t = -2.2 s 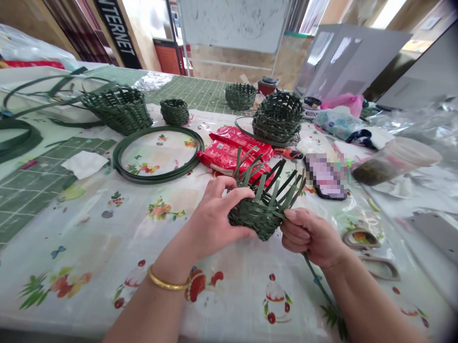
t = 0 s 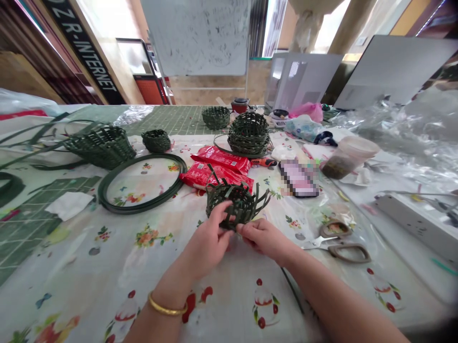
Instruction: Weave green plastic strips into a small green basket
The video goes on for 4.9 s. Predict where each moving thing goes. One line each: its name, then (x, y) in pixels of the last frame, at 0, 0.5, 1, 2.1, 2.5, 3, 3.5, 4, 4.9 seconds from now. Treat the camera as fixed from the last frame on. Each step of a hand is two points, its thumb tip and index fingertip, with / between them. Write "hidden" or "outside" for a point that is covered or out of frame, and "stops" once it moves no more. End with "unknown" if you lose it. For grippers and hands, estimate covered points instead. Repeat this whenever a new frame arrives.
unfinished green woven basket: (232, 204) (230, 207) (230, 209) (228, 206) (228, 204) (221, 201) (224, 199) (225, 199) (230, 205)
left hand: (230, 232)/(232, 209) (235, 235)/(236, 236) (237, 235)/(238, 238) (236, 236)/(237, 239) (234, 230)/(238, 232) (228, 221)/(229, 219) (228, 217)/(223, 215) (233, 222)/(230, 223) (237, 235)/(239, 232)
right hand: (236, 225)/(251, 245) (238, 232)/(247, 253) (239, 233)/(247, 257) (241, 234)/(248, 251) (237, 230)/(247, 247) (242, 225)/(241, 238) (255, 212)/(245, 212) (245, 222)/(240, 218) (254, 226)/(247, 222)

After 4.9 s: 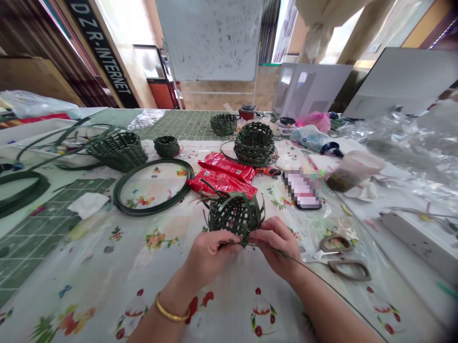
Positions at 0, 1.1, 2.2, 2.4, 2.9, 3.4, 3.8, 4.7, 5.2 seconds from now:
unfinished green woven basket: (234, 215) (229, 218) (233, 223) (231, 225) (224, 221) (224, 221) (229, 224) (228, 226) (225, 217)
left hand: (239, 245)/(241, 242) (228, 227)/(224, 225) (231, 222)/(227, 231) (228, 222)/(225, 231) (228, 222)/(226, 229) (223, 218)/(224, 226) (223, 218)/(223, 227) (235, 240)/(229, 229) (233, 239)/(230, 236)
right hand: (256, 237)/(249, 234) (258, 232)/(258, 237) (250, 232)/(251, 233) (247, 231)/(249, 232) (244, 232)/(247, 235) (247, 236)/(244, 233) (246, 232)/(249, 230) (250, 241)/(241, 236) (250, 236)/(246, 232)

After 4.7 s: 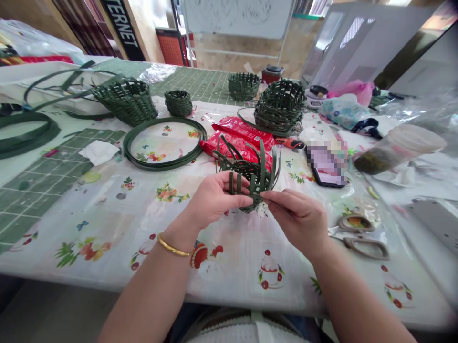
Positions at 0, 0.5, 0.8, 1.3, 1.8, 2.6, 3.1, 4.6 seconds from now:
unfinished green woven basket: (247, 184) (243, 176) (242, 173) (241, 171) (240, 171) (239, 167) (239, 169) (233, 170)
left hand: (254, 198)/(247, 187) (250, 199)/(246, 196) (248, 196)/(246, 192) (252, 194)/(246, 192) (249, 195)/(246, 195) (248, 187)/(240, 187) (247, 184)/(238, 184) (236, 167)/(233, 174)
right hand: (270, 202)/(259, 197) (269, 198)/(264, 195) (289, 185)/(281, 191) (292, 172)/(293, 177) (253, 124)/(263, 136) (297, 132)/(306, 155) (297, 183)/(288, 172) (261, 186)/(260, 191)

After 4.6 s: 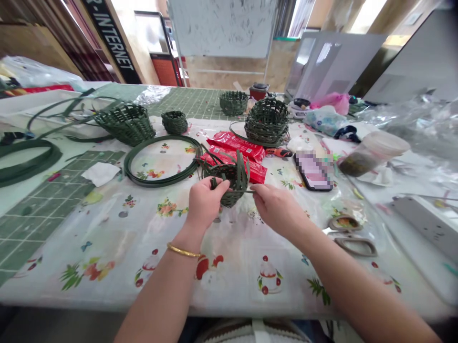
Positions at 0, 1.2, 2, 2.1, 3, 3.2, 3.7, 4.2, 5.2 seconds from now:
unfinished green woven basket: (228, 183) (247, 185) (257, 202) (258, 201) (250, 193) (250, 196) (253, 184) (245, 186) (250, 183)
left hand: (230, 181)/(228, 187) (258, 155)/(249, 160) (258, 238)/(243, 164) (260, 240)/(245, 168) (250, 223)/(224, 165) (225, 200)/(225, 167) (238, 201)/(244, 184) (250, 210)/(261, 192) (251, 206)/(254, 206)
right hand: (254, 196)/(254, 200) (260, 172)/(275, 180) (293, 194)/(312, 213) (292, 195)/(308, 212) (279, 195)/(288, 212) (277, 204)/(285, 220) (263, 202)/(268, 215) (261, 213)/(258, 218) (266, 204)/(266, 216)

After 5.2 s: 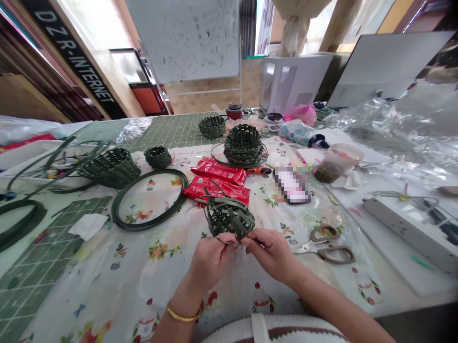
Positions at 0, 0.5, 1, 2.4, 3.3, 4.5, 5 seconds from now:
unfinished green woven basket: (230, 219) (227, 226) (233, 238) (239, 228) (218, 237) (230, 243) (229, 243)
left hand: (233, 243)/(235, 242) (216, 226)/(207, 228) (231, 237)/(221, 238) (214, 239)/(207, 233) (192, 235)/(193, 229) (198, 243)/(202, 243) (202, 241)/(203, 241)
right hand: (245, 240)/(248, 249) (268, 217)/(278, 196) (246, 241)/(242, 224) (246, 247)/(255, 205) (251, 259)/(234, 226) (257, 227)/(239, 229) (253, 227)/(236, 231)

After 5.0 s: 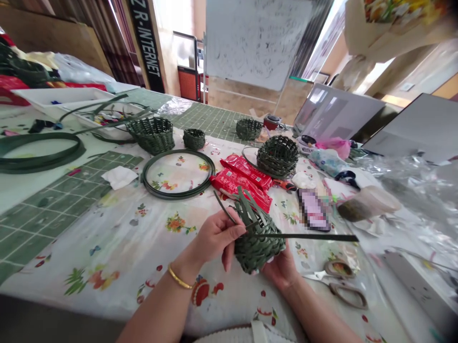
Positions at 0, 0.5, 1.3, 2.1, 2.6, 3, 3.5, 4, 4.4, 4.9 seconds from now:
unfinished green woven basket: (258, 239) (255, 235) (252, 228) (250, 230) (253, 234) (255, 233) (259, 234) stops
left hand: (243, 227)/(238, 228) (243, 222)/(236, 222) (250, 226)/(244, 226) (252, 235)/(245, 229) (253, 235)/(254, 233) (253, 231)/(254, 230) (254, 229)/(255, 231) (255, 228)/(257, 226) stops
right hand: (280, 233)/(259, 232) (280, 229)/(260, 227) (265, 242)/(263, 222) (265, 233)/(258, 229) (255, 224)/(253, 227) (253, 217)/(247, 208) (258, 223)/(248, 211) (262, 220)/(250, 215) (260, 221)/(258, 222) (260, 238)/(255, 218)

